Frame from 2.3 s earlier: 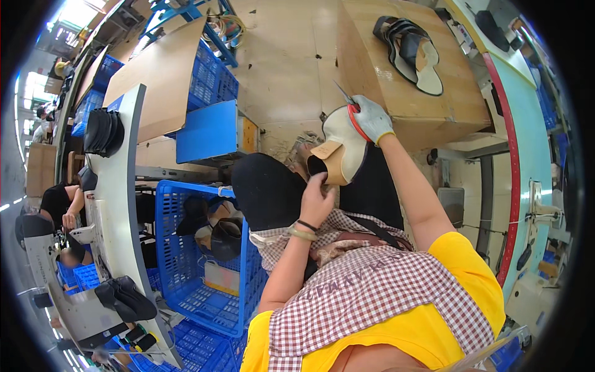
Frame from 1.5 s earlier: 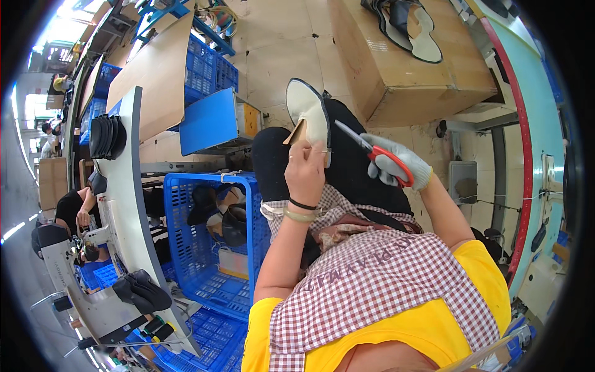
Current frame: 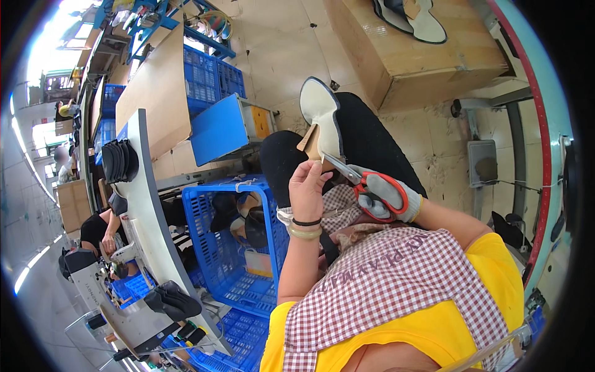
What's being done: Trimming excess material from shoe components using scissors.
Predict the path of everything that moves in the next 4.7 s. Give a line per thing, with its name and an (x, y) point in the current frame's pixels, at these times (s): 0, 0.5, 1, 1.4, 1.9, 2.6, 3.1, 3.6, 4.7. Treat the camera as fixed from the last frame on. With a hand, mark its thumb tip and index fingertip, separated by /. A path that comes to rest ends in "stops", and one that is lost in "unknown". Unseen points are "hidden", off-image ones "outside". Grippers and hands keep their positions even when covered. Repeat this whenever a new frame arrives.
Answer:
red-handled scissors: (361, 180) (366, 181) (369, 179) (380, 183) (380, 189) (374, 185) (381, 183) (382, 175) (378, 157)
black shoe upper with cream lining: (320, 123) (321, 132) (333, 135) (341, 146) (337, 153) (337, 145) (343, 149) stops
left hand: (316, 164)/(317, 162) (343, 175)/(343, 172) (359, 195)/(359, 194) (359, 210)/(356, 209) (343, 190)/(344, 184) (341, 171)/(342, 172) (349, 152)/(350, 156) (352, 156)/(352, 159) (363, 161)/(361, 164)
right hand: (371, 178)/(350, 174) (377, 177)/(357, 171) (375, 173)/(361, 165) (387, 179)/(373, 176) (388, 188)/(378, 178) (378, 188)/(370, 175) (385, 186)/(378, 174) (385, 180)/(377, 166) (379, 155)/(378, 158)

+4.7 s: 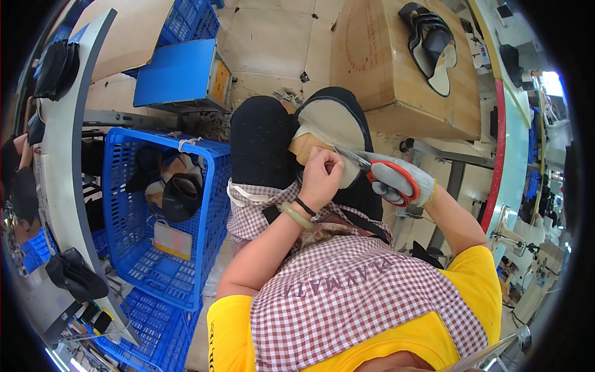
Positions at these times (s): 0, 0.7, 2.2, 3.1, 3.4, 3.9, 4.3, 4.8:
red-handled scissors: (368, 166) (360, 156) (357, 179) (352, 172) (351, 175) (353, 166) (358, 160) (355, 152)
black shoe upper with cream lining: (328, 141) (328, 139) (335, 148) stops
left hand: (341, 163)/(338, 165) (347, 183)/(344, 182) (319, 141)/(317, 141) (322, 148)/(319, 148) (324, 149)/(322, 148) (327, 156)/(324, 156) (328, 162)/(327, 161) (334, 173)/(332, 172)
right hand: (376, 166)/(362, 166) (366, 150)/(358, 154) (373, 177)/(351, 179) (362, 173)/(346, 175) (363, 175)/(346, 169) (356, 171)/(346, 160) (364, 160)/(358, 169) (362, 142)/(351, 157)

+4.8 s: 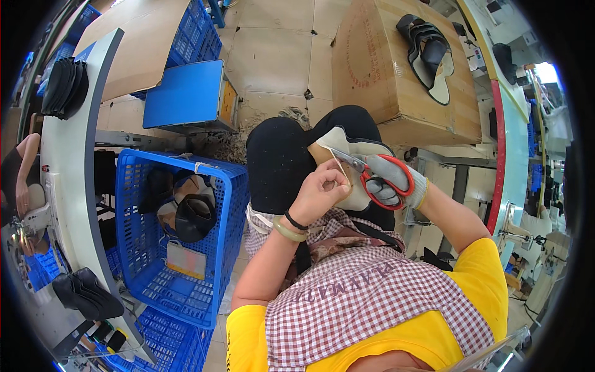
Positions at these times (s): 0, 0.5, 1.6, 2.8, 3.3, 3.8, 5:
red-handled scissors: (365, 167) (353, 164) (343, 178) (375, 186) (396, 182) (406, 147) (459, 109)
black shoe upper with cream lining: (349, 167) (351, 166) (306, 139) (346, 163) (362, 166) (383, 190) (435, 80)
left hand: (347, 189)/(345, 188) (312, 163)/(311, 168) (307, 168)/(309, 179) (356, 225)/(350, 229) (273, 157)/(268, 133) (391, 232)/(408, 223) (192, 164)/(190, 157)
right hand: (372, 157)/(362, 172) (358, 159)/(350, 170) (362, 172)/(336, 181) (393, 183)/(371, 194) (407, 192)/(386, 193) (395, 144)/(378, 128) (454, 99)/(458, 105)

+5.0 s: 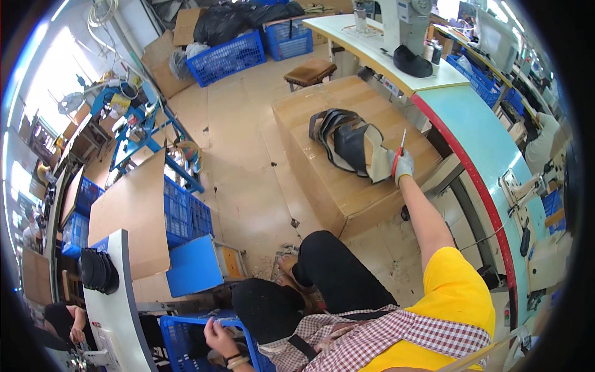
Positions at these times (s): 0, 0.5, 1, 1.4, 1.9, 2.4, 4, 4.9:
red-handled scissors: (400, 153) (401, 143) (407, 114) (419, 124) (392, 152) (417, 148) (308, 218) (343, 288)
black shoe upper with cream lining: (364, 151) (356, 150) (372, 129) (374, 151) (372, 165) stops
black shoe upper with cream lining: (237, 358) (237, 358) (232, 359) (234, 365) outside (224, 339) (305, 280) (288, 280)
left hand: (215, 322)/(212, 318) (237, 346)/(238, 345) (251, 354)/(249, 358) (255, 341)/(250, 344) outside (206, 350)/(212, 342) (317, 303)/(308, 296) (294, 283)/(288, 277)
right hand: (389, 151)/(398, 149) (397, 139)/(394, 145) (405, 108)/(410, 113) (421, 118)/(427, 120) (389, 153)/(394, 144) (414, 143)/(416, 146) (304, 227)/(310, 214) (349, 291)/(335, 281)

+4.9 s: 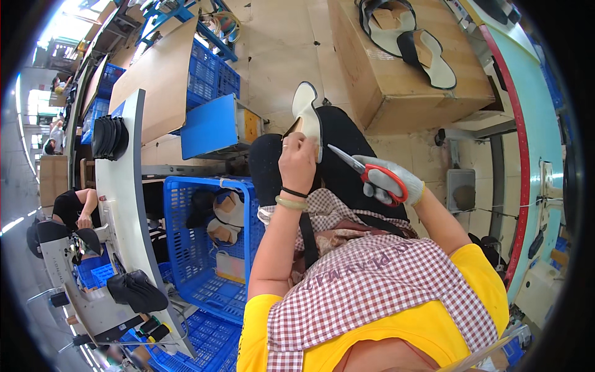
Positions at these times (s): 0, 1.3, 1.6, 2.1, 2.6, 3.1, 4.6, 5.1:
red-handled scissors: (364, 169) (342, 168) (338, 169) (342, 176) (342, 180) (338, 169) (355, 170) (367, 159)
black shoe upper with cream lining: (307, 123) (303, 119) (304, 118) (308, 124) (309, 127) (315, 129) (327, 141) (330, 142)
left hand: (313, 147)/(308, 137) (302, 152)/(302, 152) (306, 152)/(305, 151) (312, 159)/(315, 162) (322, 168)/(327, 169) (331, 175)/(332, 178) (334, 161)/(332, 161) (344, 167)/(341, 165)
right hand: (370, 173)/(358, 159) (348, 166)/(330, 162) (342, 164)/(330, 167) (350, 173)/(333, 169) (349, 178)/(334, 173) (345, 167)/(334, 171) (357, 169)/(353, 163) (370, 150)/(363, 157)

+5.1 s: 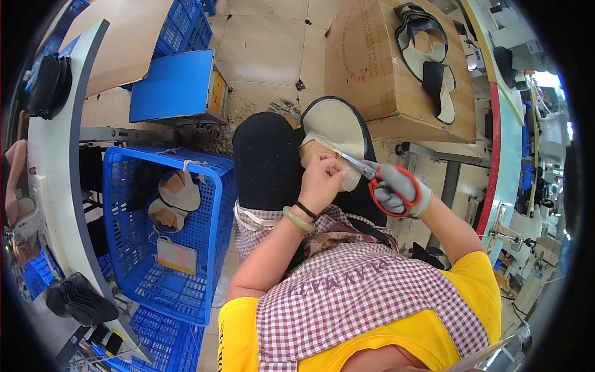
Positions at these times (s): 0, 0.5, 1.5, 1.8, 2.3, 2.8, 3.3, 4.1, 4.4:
red-handled scissors: (374, 174) (374, 172) (363, 154) (359, 156) (370, 173) (367, 168) (361, 167) (356, 164) (369, 187)
black shoe upper with cream lining: (333, 142) (334, 145) (338, 144) (336, 142) (348, 150) (345, 147) (349, 143) (339, 141) (347, 156)
left hand: (343, 173)/(339, 170) (339, 155)/(339, 164) (355, 168)/(352, 176) (354, 181)/(350, 186) (332, 191)/(329, 189) (333, 194)/(327, 196) (328, 180)/(325, 169) (327, 134)/(323, 135) (341, 166)/(337, 165)
right hand: (384, 168)/(366, 168) (376, 176)/(364, 163) (364, 146)/(366, 160) (361, 156)/(355, 162) (383, 169)/(369, 181) (377, 167)/(363, 168) (369, 168)/(355, 162) (362, 166)/(355, 173) (374, 189)/(368, 197)

